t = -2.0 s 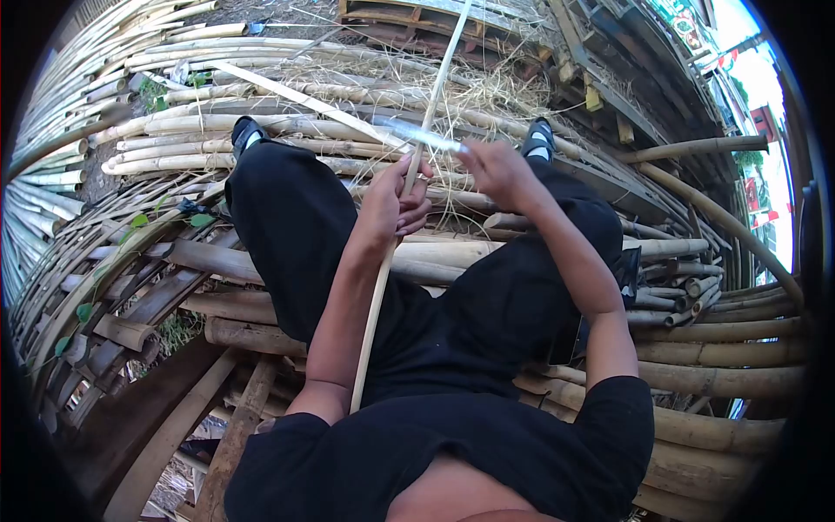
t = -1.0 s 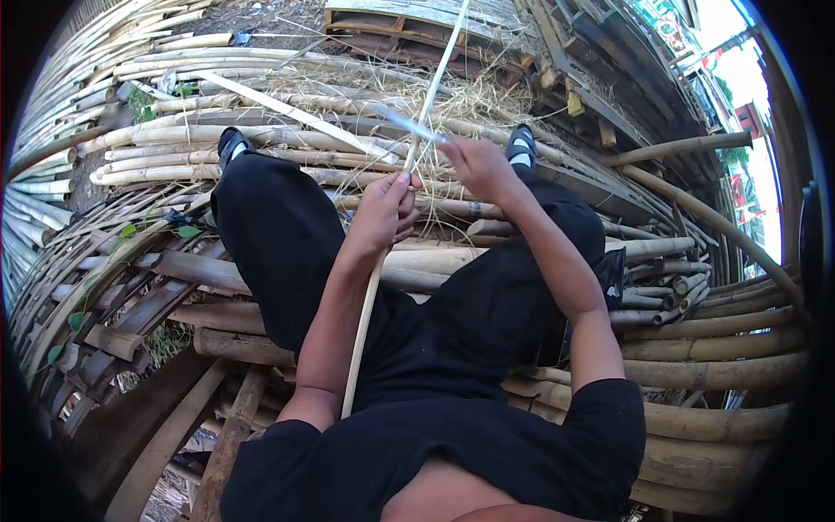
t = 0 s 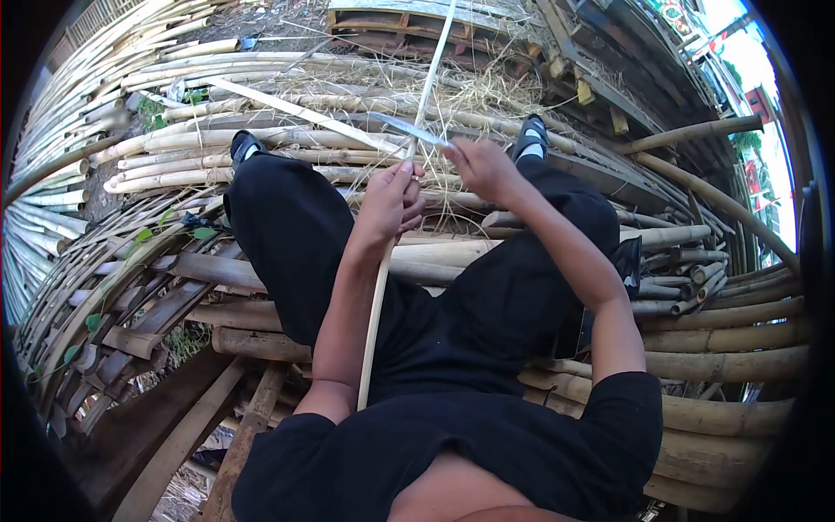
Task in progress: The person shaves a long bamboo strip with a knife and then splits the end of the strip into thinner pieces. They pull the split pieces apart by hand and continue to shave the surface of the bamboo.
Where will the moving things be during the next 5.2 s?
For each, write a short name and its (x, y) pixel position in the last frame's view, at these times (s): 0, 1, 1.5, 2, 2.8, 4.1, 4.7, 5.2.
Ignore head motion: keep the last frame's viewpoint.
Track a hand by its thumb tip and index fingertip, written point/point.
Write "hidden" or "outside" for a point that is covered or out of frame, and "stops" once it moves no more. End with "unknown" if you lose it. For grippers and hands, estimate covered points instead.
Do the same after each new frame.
knife with dark handle: (427, 137) (430, 136) (428, 131) (425, 137) (471, 82) (443, 136) (440, 144) (437, 145)
left hand: (411, 160)/(422, 171) (410, 159)/(423, 172) (412, 161)/(425, 174) (409, 158)/(423, 171) (420, 171)/(431, 181) stops
right hand: (445, 149)/(458, 154) (446, 146)/(460, 141) (442, 140)/(457, 137) (443, 147)/(456, 143) (485, 101)/(492, 109) (455, 159)/(465, 160) (450, 158)/(459, 166) (452, 156)/(461, 159)

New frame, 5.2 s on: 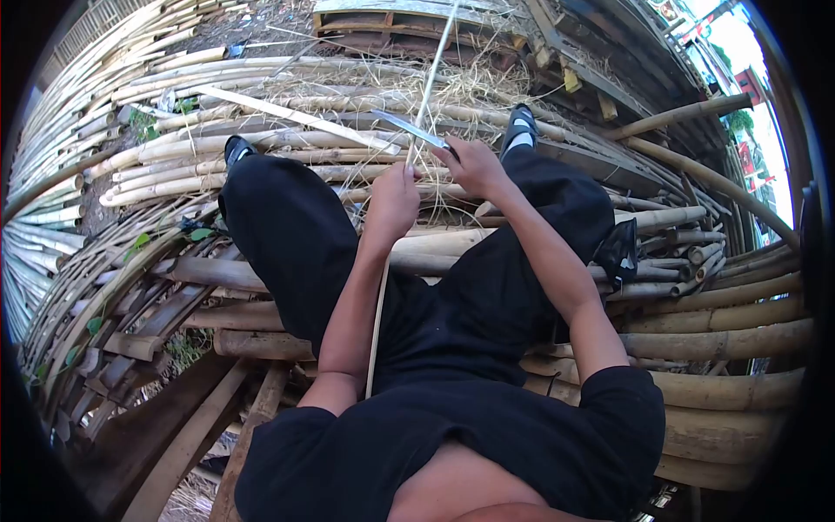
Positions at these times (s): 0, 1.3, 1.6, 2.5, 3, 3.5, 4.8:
long thin bamboo strip: (408, 163) (404, 159) (410, 154) (416, 157) (417, 158) (371, 169) (457, 188)
knife with dark handle: (424, 136) (424, 133) (459, 96) (419, 133) (424, 129) (532, 78) (500, 157)
left hand: (411, 163)/(416, 173) (407, 162)/(413, 174) (414, 159)/(422, 171) (416, 155)/(422, 174) (418, 157)/(423, 174) (375, 170)/(382, 185) (461, 201)/(451, 196)
right hand: (439, 146)/(448, 149) (435, 148)/(443, 154) (461, 124)/(468, 136) (437, 139)/(444, 144) (438, 133)/(455, 135) (535, 92)/(535, 102) (487, 155)/(472, 163)

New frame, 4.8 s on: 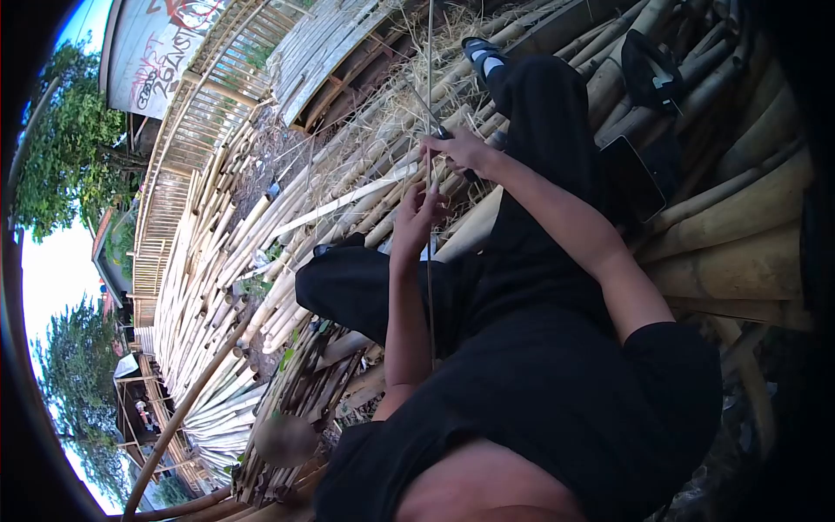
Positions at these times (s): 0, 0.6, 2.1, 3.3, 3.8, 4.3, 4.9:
long thin bamboo strip: (429, 176) (423, 183) (425, 205) (434, 210) (434, 211) (422, 217) (422, 216)
knife with dark handle: (437, 125) (430, 161) (439, 140) (440, 201) (440, 203) (432, 194) (423, 203)
left hand: (435, 185)/(435, 183) (426, 185)/(436, 191) (430, 209)/(433, 215) (470, 234)/(430, 206) (477, 241)/(424, 204) (427, 215)/(434, 223) (427, 212)/(435, 221)
right hand: (424, 135)/(425, 149) (410, 166)/(421, 172) (456, 146)/(465, 143) (441, 206)/(427, 185) (445, 207)/(431, 183) (440, 198)/(456, 192) (442, 199)/(448, 194)

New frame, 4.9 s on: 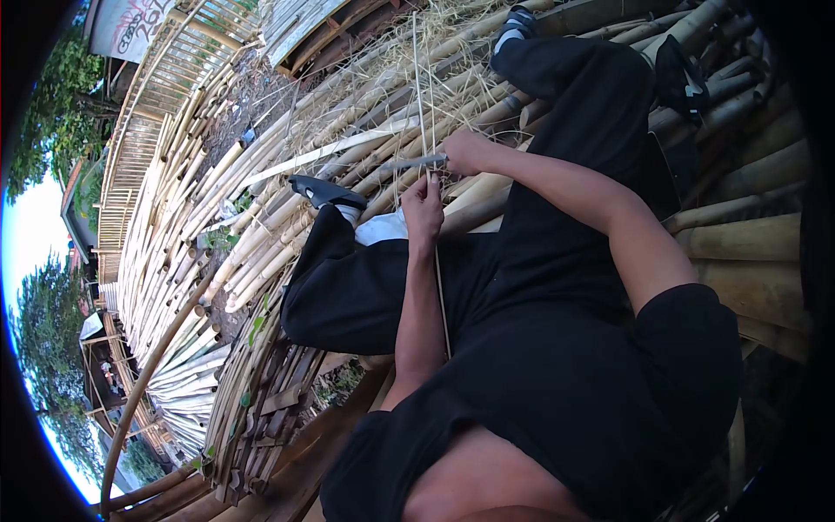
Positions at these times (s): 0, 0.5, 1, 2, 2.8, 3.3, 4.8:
long thin bamboo strip: (428, 175) (424, 179) (422, 175) (423, 179) (426, 185) (423, 183) (414, 186)
knife with dark handle: (428, 161) (431, 158) (431, 142) (428, 157) (440, 113) (431, 147) (423, 139)
left hand: (434, 172)/(441, 183) (431, 178)/(440, 184) (428, 172)/(439, 173) (430, 178)/(439, 177) (434, 185)/(443, 183) (430, 184)/(439, 180) (423, 192)/(433, 190)
right hand: (450, 160)/(457, 155) (457, 156)/(462, 155) (452, 146)/(458, 143) (454, 148)/(460, 145) (465, 122)/(470, 120) (455, 139)/(462, 137) (447, 128)/(455, 129)

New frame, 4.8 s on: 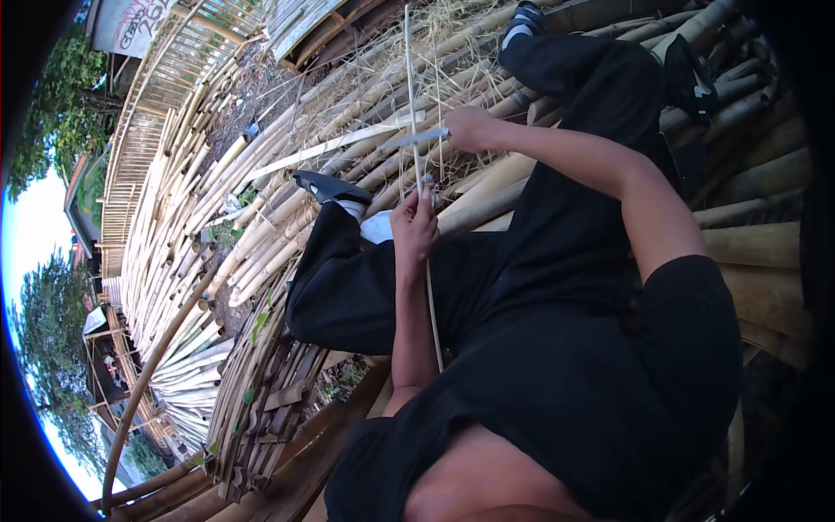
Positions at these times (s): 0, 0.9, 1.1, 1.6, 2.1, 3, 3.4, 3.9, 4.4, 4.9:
long thin bamboo strip: (420, 183) (423, 195) (428, 204) (421, 200) (420, 188) (413, 152) (409, 157) (419, 175) (419, 187) (418, 186)
knife with dark handle: (429, 134) (429, 112) (436, 103) (427, 111) (458, 70) (419, 96) (423, 104) (419, 151) (417, 157) (421, 131)
left hand: (429, 189)/(439, 187) (430, 204)/(439, 199) (432, 212)/(443, 210) (431, 216)/(441, 211) (425, 199)/(439, 193) (414, 142)/(429, 140) (411, 148)/(420, 150) (423, 155)/(426, 166) stops
right hand: (454, 124)/(462, 125) (453, 120)/(459, 119) (459, 106)/(463, 102) (456, 108)/(457, 105) (435, 58)/(429, 82) (404, 108)/(414, 126) (426, 116)/(448, 120) (437, 151)/(450, 149) (432, 153)/(446, 151) (435, 131)/(446, 130)

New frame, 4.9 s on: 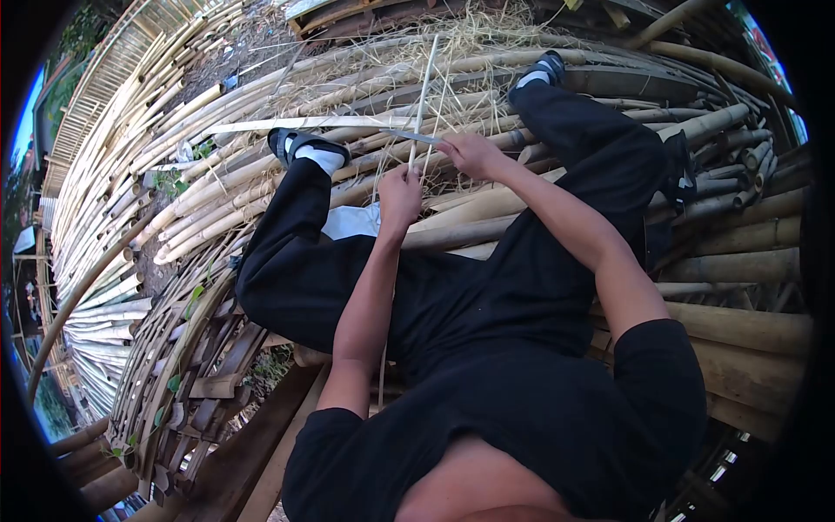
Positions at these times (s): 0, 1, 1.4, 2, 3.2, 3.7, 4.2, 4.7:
knife with dark handle: (425, 138) (426, 148) (427, 150) (440, 137) (448, 111) (449, 100) (423, 139) (435, 139)
left hand: (417, 166)/(418, 174) (416, 167)/(415, 175) (417, 178)/(420, 183) (419, 182)/(421, 191) (419, 187)/(417, 192) (420, 190)/(420, 196) (419, 193)/(420, 198) (418, 180)/(419, 179)
right hand: (440, 144)/(449, 146) (437, 149)/(448, 153) (438, 152)/(452, 156) (448, 139)/(458, 137) (461, 118)/(462, 120) (453, 124)/(459, 126) (441, 140)/(447, 139) (443, 140)/(463, 143)

